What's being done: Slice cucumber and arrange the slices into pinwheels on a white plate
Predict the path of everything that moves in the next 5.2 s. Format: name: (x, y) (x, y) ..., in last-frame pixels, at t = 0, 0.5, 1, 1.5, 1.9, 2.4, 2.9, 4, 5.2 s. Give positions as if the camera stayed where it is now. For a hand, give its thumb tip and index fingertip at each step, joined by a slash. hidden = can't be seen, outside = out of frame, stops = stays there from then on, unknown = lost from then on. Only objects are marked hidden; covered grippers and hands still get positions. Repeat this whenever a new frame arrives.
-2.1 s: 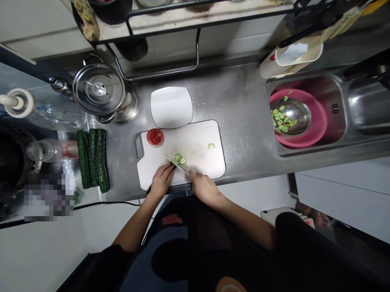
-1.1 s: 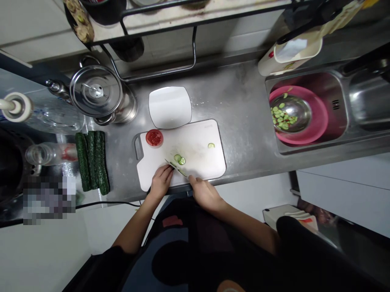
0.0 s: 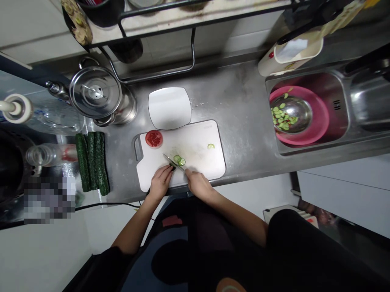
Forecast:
kitchen knife with black handle: (179, 167) (182, 175) (182, 174) (180, 172) (180, 170) (176, 167) (180, 168) (182, 174) (180, 166)
right hand: (192, 178)/(185, 176) (198, 187)/(190, 185) (197, 187)/(190, 185) (194, 183)/(187, 182) (192, 181)/(185, 179) (189, 179)/(182, 177) (195, 181)/(188, 178) (195, 187)/(188, 185) (191, 178)/(185, 174)

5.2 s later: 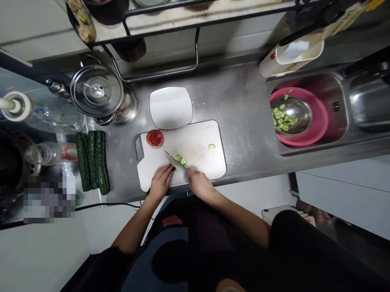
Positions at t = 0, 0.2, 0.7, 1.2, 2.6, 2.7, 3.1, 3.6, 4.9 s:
kitchen knife with black handle: (181, 166) (181, 170) (182, 175) (182, 175) (181, 168) (180, 171) (182, 174) (181, 175) (179, 168)
right hand: (193, 178)/(186, 175) (195, 184)/(188, 181) (197, 187)/(189, 185) (197, 187)/(188, 185) (194, 180)/(188, 176) (194, 183)/(187, 180) (197, 187)/(189, 185) (196, 187)/(188, 185) (190, 177)/(186, 175)

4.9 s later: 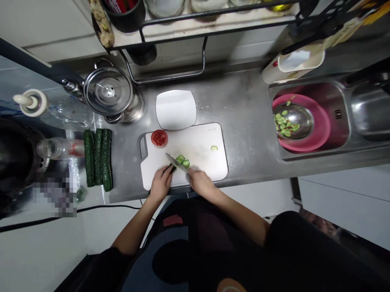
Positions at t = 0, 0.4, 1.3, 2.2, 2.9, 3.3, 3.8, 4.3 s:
kitchen knife with black handle: (182, 167) (191, 164) (204, 170) (200, 180) (214, 178) (225, 179) (219, 179) (205, 172)
partly cut cucumber: (172, 169) (147, 155) (149, 166) stops
pile of cucumber slices: (183, 161) (185, 165) (181, 157) (183, 161) (198, 152) stops
round cucumber slice: hidden hidden hidden hidden hidden hidden (196, 147) (185, 151)
left hand: (169, 173)/(171, 166) (149, 155)/(146, 146) (186, 165)/(189, 163) (181, 163)/(179, 155) (202, 158)/(201, 150) (193, 146)/(193, 144) (193, 145)/(195, 144) (184, 152)/(183, 149)
right hand: (192, 176)/(188, 174) (201, 174)/(196, 168) (213, 177)/(206, 174) (202, 186)/(204, 186) (219, 185)/(219, 184) (231, 186)/(235, 190) (226, 187)/(226, 190) (214, 180)/(212, 184)

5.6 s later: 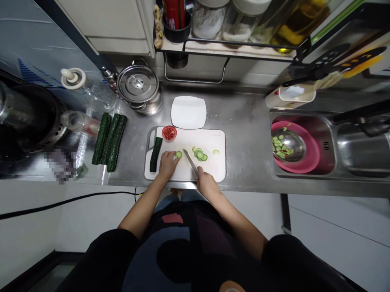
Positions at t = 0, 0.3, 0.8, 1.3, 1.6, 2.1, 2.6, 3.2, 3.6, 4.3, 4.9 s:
kitchen knife with black handle: (194, 166) (189, 169) (187, 168) (187, 167) (186, 166) (194, 178) (197, 174) (199, 176) (200, 175) (192, 170) (189, 171)
round cucumber slice: (179, 154) (179, 154) (179, 154) (179, 154) (180, 154) (179, 154) (176, 149) (172, 145) stops
round cucumber slice: hidden hidden hidden hidden hidden hidden hidden hidden (199, 150) (179, 156) (180, 156)
left hand: (177, 158)/(177, 153) (177, 158)/(177, 153) (176, 158)/(178, 154) (177, 158)/(178, 153) (176, 158)/(178, 154) (177, 154)/(177, 152) (174, 148)/(176, 148) (198, 155)/(200, 153) (197, 154)/(198, 154) (175, 158)/(177, 154) (176, 160)/(179, 156)
right hand: (201, 180)/(197, 172) (195, 182)/(192, 178) (192, 183)/(191, 179) (195, 181)/(190, 178) (195, 181)/(189, 178) (206, 197)/(199, 189) (208, 192)/(203, 188) (210, 193)/(204, 187) (211, 194)/(204, 189) (202, 186)/(196, 180) (191, 186)/(191, 180)

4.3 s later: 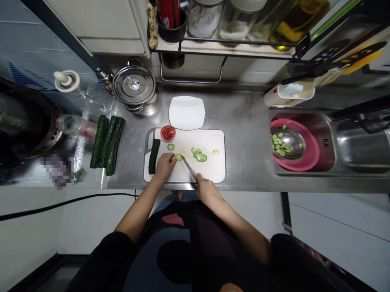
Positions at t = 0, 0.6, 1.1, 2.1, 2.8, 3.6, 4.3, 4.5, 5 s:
round cucumber slice: (179, 157) (179, 157) (180, 157) (180, 157) (180, 157) (179, 158) (171, 146) stops
left hand: (174, 160)/(176, 156) (176, 161)/(178, 157) (176, 161)/(178, 157) (177, 156)/(178, 157) (177, 157)/(178, 156) (176, 157)/(177, 158) (166, 145)/(169, 143) (175, 145)/(178, 144) (198, 157)/(201, 156)
right hand: (202, 188)/(196, 182) (191, 187)/(191, 182) (194, 187)/(190, 181) (210, 196)/(203, 190) (211, 192)/(205, 187) (210, 190)/(204, 184) (209, 191)/(203, 186) stops

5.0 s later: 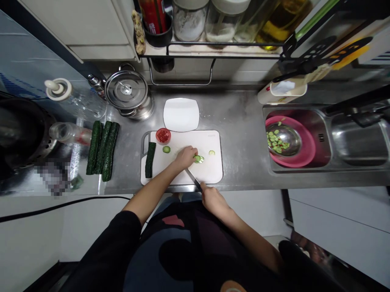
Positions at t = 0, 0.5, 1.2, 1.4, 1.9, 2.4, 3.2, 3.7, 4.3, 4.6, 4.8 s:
kitchen knife with black handle: (194, 178) (193, 176) (194, 175) (194, 174) (191, 175) (194, 173) (188, 174) (186, 174) (185, 174) (186, 174) (189, 177)
round cucumber slice: (197, 157) (177, 159) stops
left hand: (195, 159)/(197, 158) (175, 159)/(177, 157) (176, 159)/(182, 159) (177, 158)/(180, 156) (174, 164)/(175, 160) (176, 163)/(175, 159) (174, 163)/(173, 161) (175, 163)/(173, 162) (175, 163)/(173, 162) (175, 163)/(173, 161) (175, 161)/(174, 158)
right hand: (207, 195)/(200, 189) (206, 193)/(201, 188) (206, 191)/(201, 186) (206, 191)/(201, 186) (203, 191)/(197, 186) (204, 188)/(199, 184) (198, 190)/(193, 185) (192, 190)/(190, 185) (192, 190)/(189, 184) (194, 191)/(190, 186) (202, 196)/(195, 190)

